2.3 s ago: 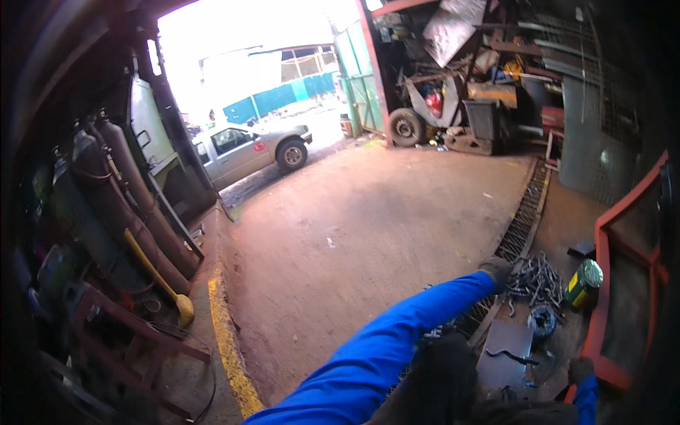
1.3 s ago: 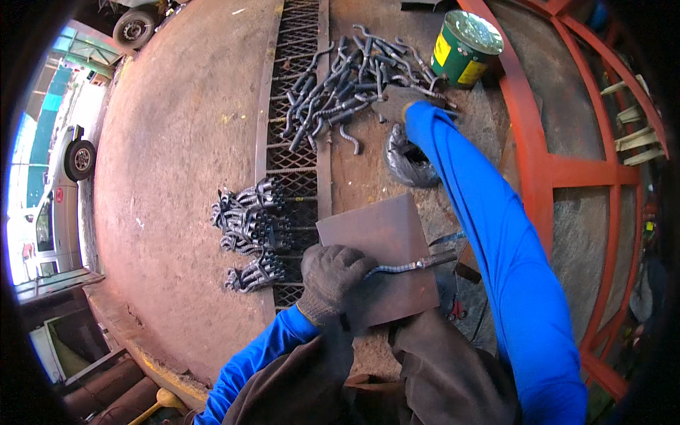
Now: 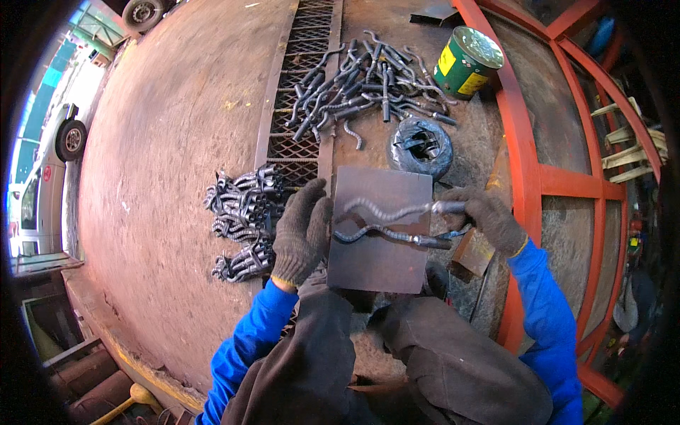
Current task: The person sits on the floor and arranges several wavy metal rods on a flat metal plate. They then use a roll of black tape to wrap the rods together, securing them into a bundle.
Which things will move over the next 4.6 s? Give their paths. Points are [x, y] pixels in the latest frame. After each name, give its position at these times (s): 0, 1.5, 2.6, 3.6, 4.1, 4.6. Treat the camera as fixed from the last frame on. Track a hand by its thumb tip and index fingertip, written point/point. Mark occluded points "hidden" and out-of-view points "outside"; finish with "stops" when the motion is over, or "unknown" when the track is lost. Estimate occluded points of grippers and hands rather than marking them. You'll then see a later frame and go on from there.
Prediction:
wavy metal rod: [391, 235] [401, 264] [396, 252] stops
wavy metal rod: [404, 212] [403, 250] [396, 242] stops
wavy metal rod: hidden hidden [360, 214] [391, 235] [397, 232] [397, 232]
left hand: [324, 203]/[320, 188] [349, 245]/[345, 250] [319, 228]/[322, 224] [341, 246]/[339, 239] [372, 253]/[386, 219] [379, 255]/[386, 222]
right hand: [468, 203]/[447, 195] [436, 108]/[443, 109] [386, 238]/[379, 221] [402, 211]/[396, 204] [381, 128]/[380, 116] [377, 89]/[381, 88]

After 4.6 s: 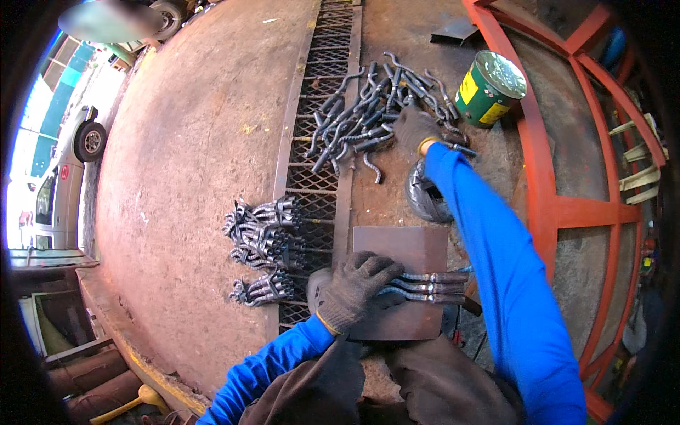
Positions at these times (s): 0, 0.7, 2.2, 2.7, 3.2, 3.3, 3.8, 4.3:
wavy metal rod: hidden hidden hidden hidden [401, 218] [409, 247] [416, 276] [414, 275]
left hand: [392, 295]/[401, 266] [364, 276]/[362, 250] [365, 252]/[362, 238] [338, 221]/[336, 214] [323, 235]/[323, 212] [338, 254]/[343, 235] [363, 278]/[362, 264] [361, 290]/[364, 277]
right hand: [399, 120]/[404, 118] [458, 271]/[439, 250] [409, 179]/[404, 170] [366, 153]/[364, 149] [446, 207]/[448, 198] [458, 233]/[459, 226] [463, 278]/[460, 266] [456, 286]/[457, 271]

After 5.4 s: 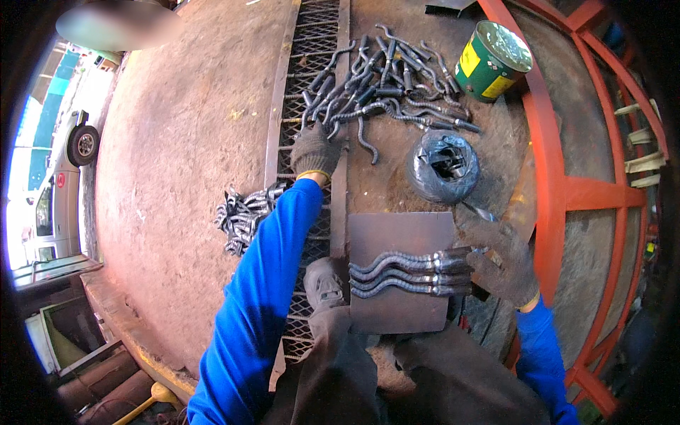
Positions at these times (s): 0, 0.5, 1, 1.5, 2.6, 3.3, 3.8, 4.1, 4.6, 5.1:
wavy metal rod: hidden hidden [354, 155] [317, 216] [409, 273] stops
wavy metal rod: hidden hidden hidden [295, 214] [278, 289] [279, 308] [405, 302] [409, 293] [411, 287] [410, 282]
left hand: [343, 134]/[323, 131] [344, 126]/[330, 135] [333, 135]/[316, 151] [243, 223]/[254, 235] [288, 292]/[272, 307] [254, 310]/[247, 326] [333, 298]/[340, 292] [343, 294]/[341, 287] [343, 289]/[341, 278] [347, 293]/[341, 268]
right hand: [471, 259]/[474, 240] [478, 265]/[480, 249] [488, 264]/[490, 249] [458, 253]/[472, 216] [443, 290]/[441, 275] [445, 306]/[451, 277] [445, 318]/[443, 303] [456, 301]/[451, 298] [453, 300]/[454, 291] [460, 297]/[478, 275]

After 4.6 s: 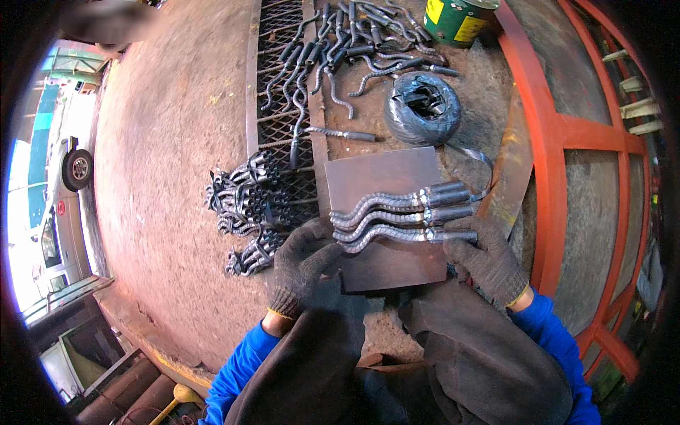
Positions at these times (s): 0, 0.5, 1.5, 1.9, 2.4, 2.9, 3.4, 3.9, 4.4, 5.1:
wavy metal rod: [336, 133] [336, 133] [336, 133] [336, 133] [336, 133] [336, 133] [336, 133] [336, 133] [325, 135] [331, 111]
wavy metal rod: [299, 124] [299, 124] [299, 124] [299, 124] [299, 124] [299, 124] [299, 124] hidden hidden [268, 131]
left hand: [333, 247]/[330, 236] [337, 250]/[329, 225] [371, 255]/[323, 194] [372, 256]/[323, 193] [370, 253]/[324, 193] [386, 241]/[372, 185] [386, 235]/[375, 189] [322, 142]/[299, 115] [311, 133]/[309, 123] [285, 119]/[283, 102]
right hand: [453, 244]/[453, 236] [462, 243]/[478, 218] [467, 221]/[470, 176] [465, 225]/[465, 177] [449, 235]/[461, 172] [438, 225]/[450, 183] [444, 212]/[450, 186] [502, 193]/[495, 164] [512, 188]/[505, 173] [427, 180]/[437, 122]

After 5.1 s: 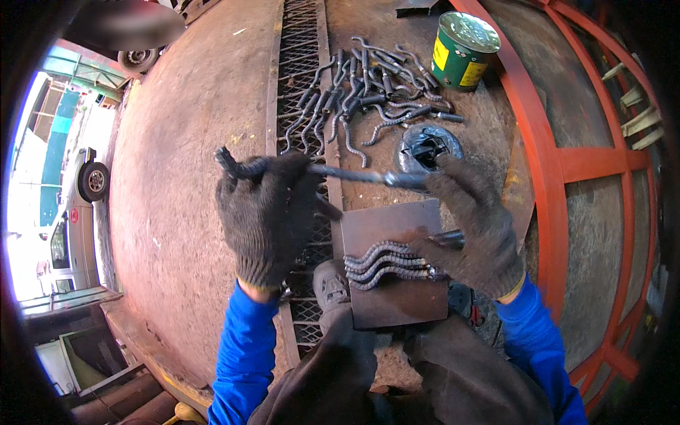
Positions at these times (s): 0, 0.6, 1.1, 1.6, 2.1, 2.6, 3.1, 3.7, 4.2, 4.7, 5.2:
wavy metal rod: [345, 174] [403, 249] [404, 250] [405, 250] [404, 248] [404, 249] [404, 246] [401, 229] stops
wavy metal rod: [292, 191] [244, 252] [286, 260] [287, 260] [293, 262] [293, 262] [311, 260] [337, 247] [338, 240] [406, 249] [407, 251]
left hand: [307, 180]/[305, 165] [247, 244]/[242, 238] [292, 248]/[284, 250] [294, 247]/[283, 252] [296, 247]/[292, 248] [298, 246]/[291, 249] [316, 245]/[306, 255] [319, 232]/[332, 240] [343, 237]/[345, 235] [349, 259]/[350, 245] [359, 279]/[354, 262]
right hand: [427, 233]/[435, 185] [454, 261]/[449, 241] [449, 255]/[438, 238] [449, 256]/[438, 237] [444, 259]/[440, 237] [444, 262]/[438, 240] [439, 255]/[437, 232] [427, 249]/[435, 209] [391, 313]/[388, 268] [468, 271]/[459, 244] [462, 256]/[451, 230]

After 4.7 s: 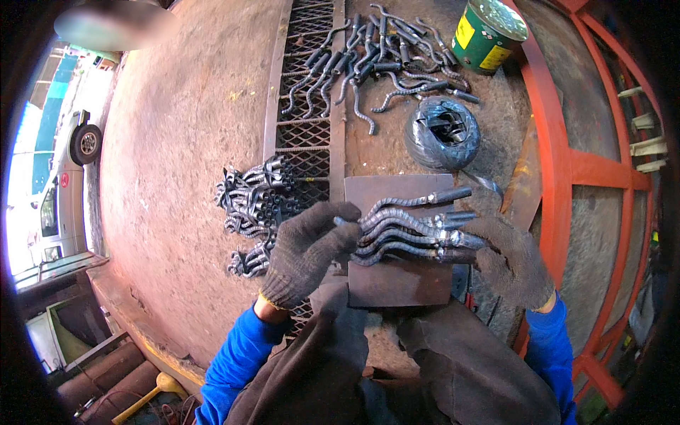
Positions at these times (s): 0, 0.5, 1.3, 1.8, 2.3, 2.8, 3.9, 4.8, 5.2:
wavy metal rod: [412, 202] [412, 202] [410, 201] [419, 220] [415, 250] [416, 242] stops
wavy metal rod: hidden hidden hidden hidden hidden hidden [321, 81] [311, 72] [403, 301]
left hand: [352, 229]/[354, 214] [360, 252]/[355, 233] [340, 218]/[338, 210] [322, 232]/[319, 217] [340, 262]/[336, 245] [332, 256]/[336, 244] [327, 111]/[315, 104] [208, 94]/[235, 104] [309, 304]/[319, 297]
right hand: [478, 256]/[472, 226] [471, 239]/[465, 210] [468, 203]/[465, 180] [490, 229]/[494, 196] [480, 261]/[487, 237] [479, 255]/[490, 244] [517, 230]/[521, 222] [531, 226]/[532, 212] [471, 318]/[474, 283]

